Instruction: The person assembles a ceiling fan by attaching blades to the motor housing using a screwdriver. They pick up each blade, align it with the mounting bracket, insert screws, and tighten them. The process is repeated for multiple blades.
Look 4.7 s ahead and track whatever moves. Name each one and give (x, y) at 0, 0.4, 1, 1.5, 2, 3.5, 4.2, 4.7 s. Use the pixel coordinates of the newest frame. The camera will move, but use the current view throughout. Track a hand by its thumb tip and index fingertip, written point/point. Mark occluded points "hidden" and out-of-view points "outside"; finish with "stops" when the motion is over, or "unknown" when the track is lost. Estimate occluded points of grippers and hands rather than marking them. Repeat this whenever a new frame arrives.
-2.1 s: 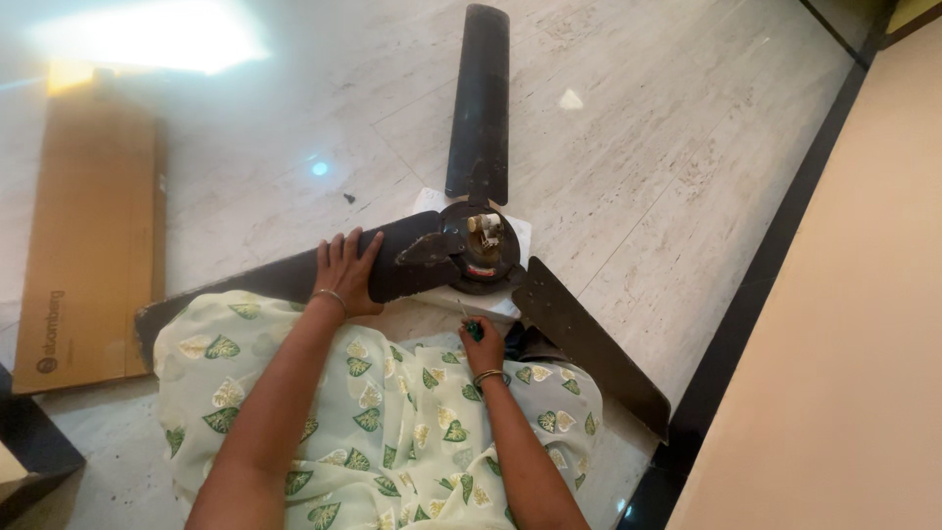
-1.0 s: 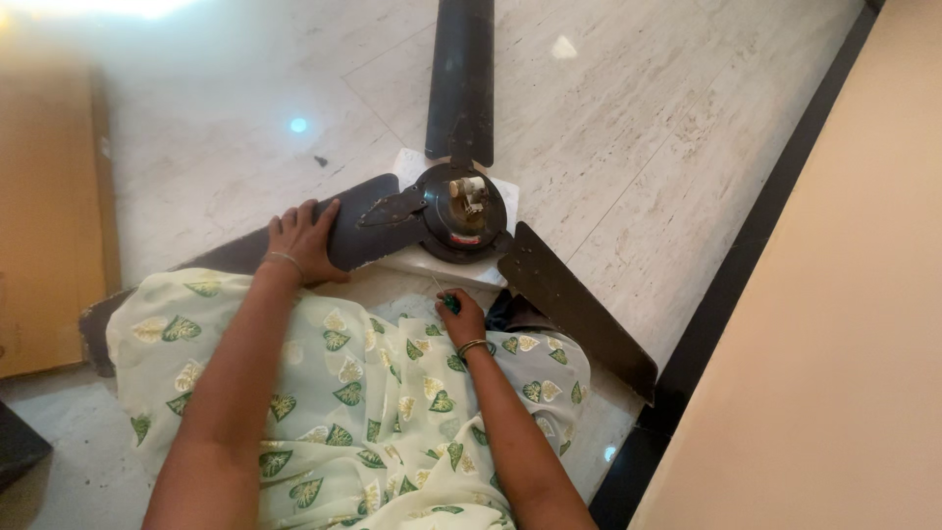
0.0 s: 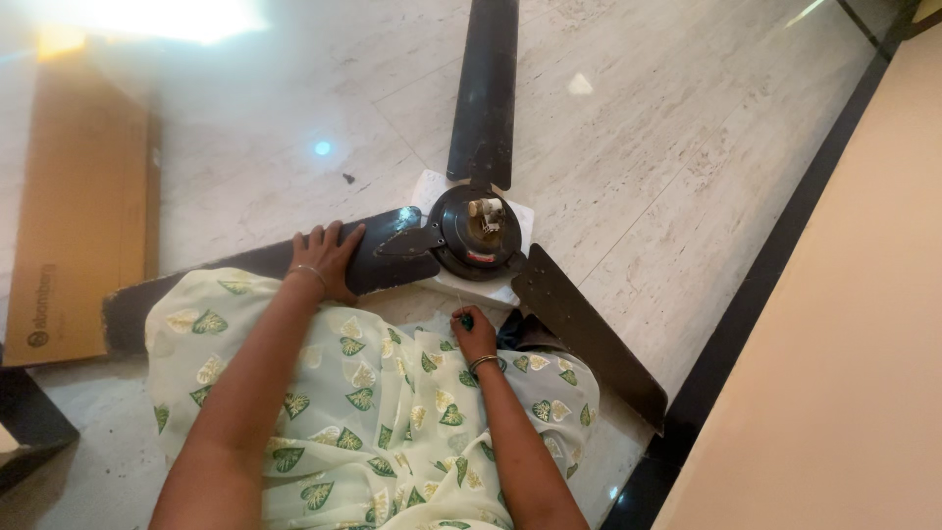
green-handled screwdriver: (465, 318) (463, 322) (460, 325) (469, 318) (426, 323) (459, 325) stops
small dark screw: (349, 178) (349, 178) hidden hidden (403, 300) (442, 309) (443, 305) (443, 302)
left hand: (357, 311)/(363, 225) (338, 215)/(325, 194) (350, 183)/(354, 183) (355, 189)/(354, 179) (397, 296)/(406, 290) (403, 287)/(375, 211) (393, 306)/(377, 214) (393, 308)/(380, 222)
right hand: (454, 321)/(457, 316) (452, 325)/(458, 322) (449, 327)/(458, 323) (461, 318)/(456, 318) (403, 315)/(409, 298) (447, 314)/(446, 304) (445, 312)/(447, 302) (446, 307)/(448, 297)

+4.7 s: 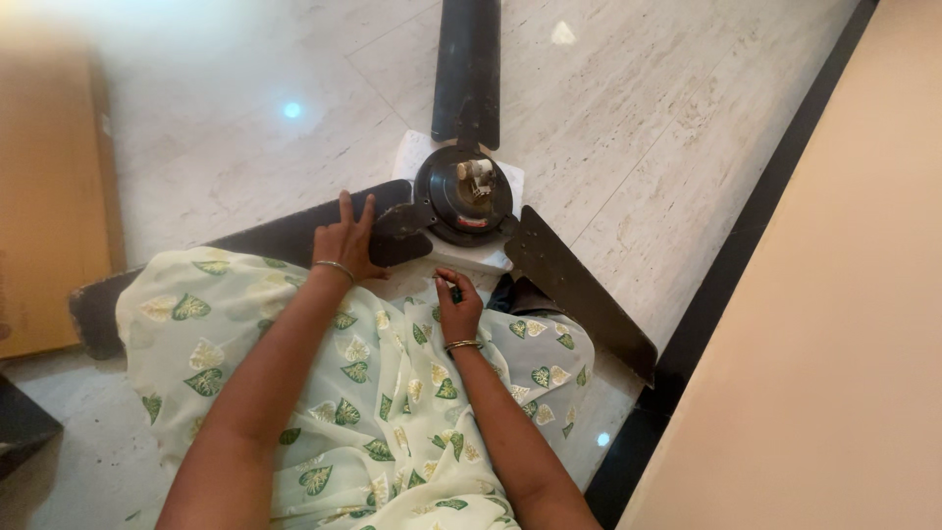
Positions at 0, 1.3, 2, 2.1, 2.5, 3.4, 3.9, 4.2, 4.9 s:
green-handled screwdriver: (453, 291) (420, 201) (421, 198) (423, 201) (422, 203) (457, 217) (401, 282) (418, 274) (424, 282)
left hand: (385, 282)/(367, 194) (385, 286)/(375, 198) (384, 285)/(377, 197) (384, 285)/(377, 197) (385, 286)/(376, 197) (401, 252)/(377, 198) (378, 232)/(397, 232) (416, 265)/(411, 242) (425, 276)/(407, 226)
right hand: (439, 279)/(441, 269) (433, 204)/(433, 203) (421, 206)/(431, 204) (427, 206)/(433, 207) (425, 207)/(434, 205) (436, 219)/(443, 198) (394, 285)/(395, 274) (400, 285)/(408, 268) (406, 279)/(408, 270)

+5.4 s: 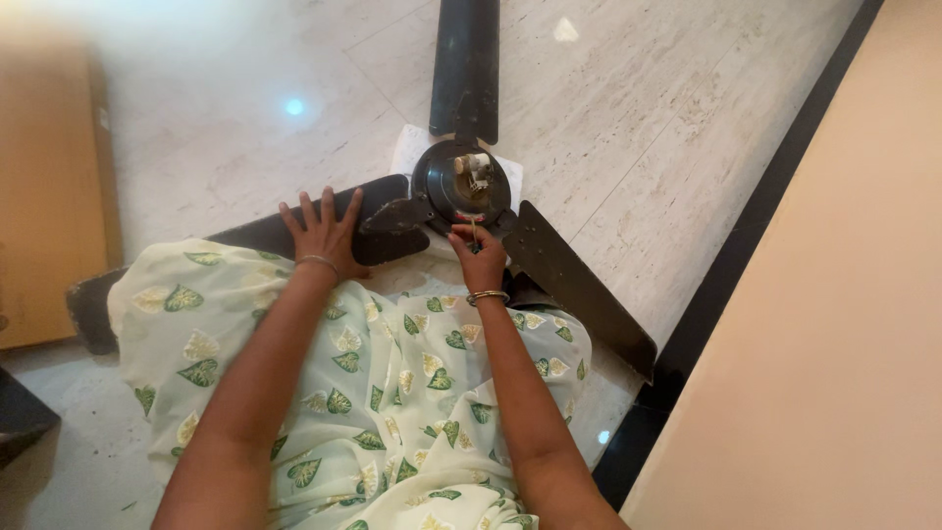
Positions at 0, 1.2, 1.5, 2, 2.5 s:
green-handled screwdriver: (475, 238) (420, 217) (420, 211) (424, 207) (434, 212)
right hand: (451, 235)/(455, 226) (434, 215)/(432, 215) (433, 212)/(434, 215) (418, 215)/(435, 210) (428, 216)/(437, 214)

